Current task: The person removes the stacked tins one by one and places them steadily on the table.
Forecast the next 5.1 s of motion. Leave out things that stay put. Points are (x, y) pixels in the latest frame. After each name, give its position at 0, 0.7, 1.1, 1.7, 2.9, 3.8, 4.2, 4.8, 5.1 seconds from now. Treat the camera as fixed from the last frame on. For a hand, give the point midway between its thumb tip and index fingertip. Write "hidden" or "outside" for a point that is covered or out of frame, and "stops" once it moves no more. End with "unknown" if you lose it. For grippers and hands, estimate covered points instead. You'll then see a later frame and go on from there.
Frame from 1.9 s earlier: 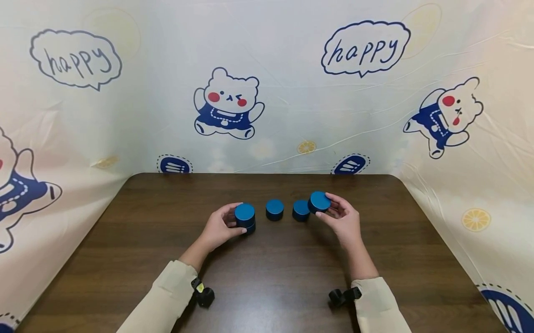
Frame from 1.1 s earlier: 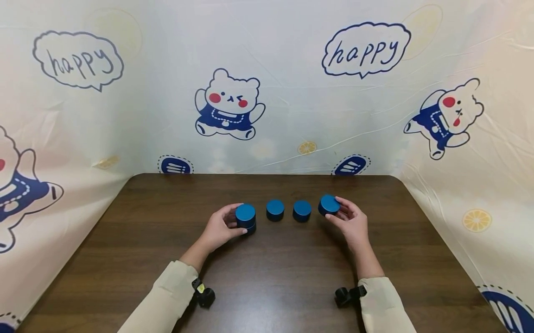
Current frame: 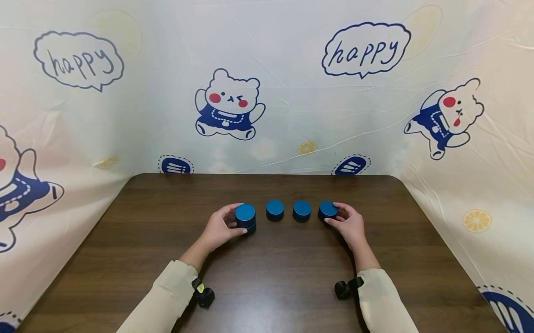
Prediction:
right hand: (323, 212) (324, 213) (325, 208) (311, 203) (270, 211) (249, 214) stops

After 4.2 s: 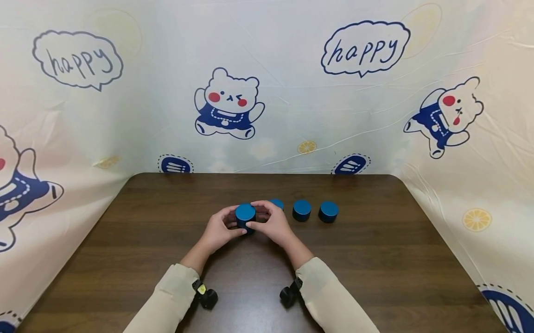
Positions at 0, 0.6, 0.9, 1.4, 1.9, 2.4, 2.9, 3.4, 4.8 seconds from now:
round blue tin: (245, 215) (247, 215) (251, 215) (262, 210) (273, 208) (282, 209) (292, 208) (297, 210) (306, 211)
right hand: (242, 214) (241, 214) (245, 214) (256, 211) (267, 210) (277, 210) (286, 210) (292, 211) (302, 213)

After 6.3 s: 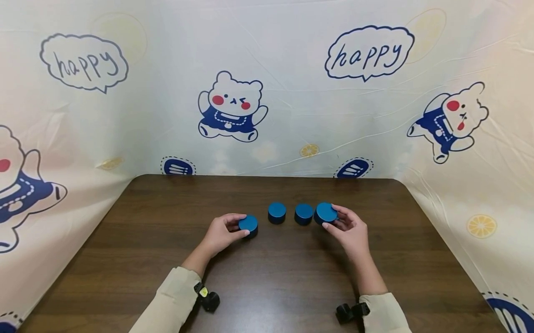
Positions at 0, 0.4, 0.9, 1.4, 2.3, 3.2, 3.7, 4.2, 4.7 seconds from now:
round blue tin: (326, 214) (333, 212) (339, 211) (344, 210) hidden (362, 211) (363, 214) (361, 217) (359, 218)
right hand: (322, 215) (329, 213) (335, 212) (340, 211) unknown

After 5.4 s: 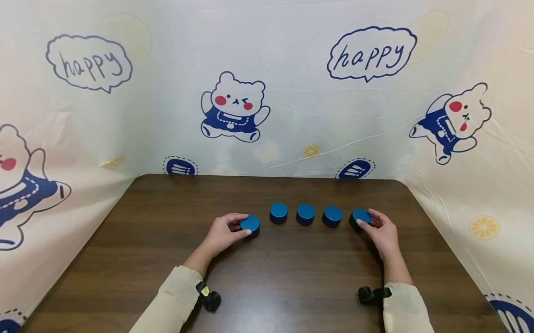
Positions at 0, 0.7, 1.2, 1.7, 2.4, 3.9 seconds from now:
round blue tin: (249, 226) (250, 225) (250, 225) (251, 222) (250, 217) (249, 213)
left hand: (242, 224) (241, 224) (241, 224) (243, 221) (242, 216) (240, 211)

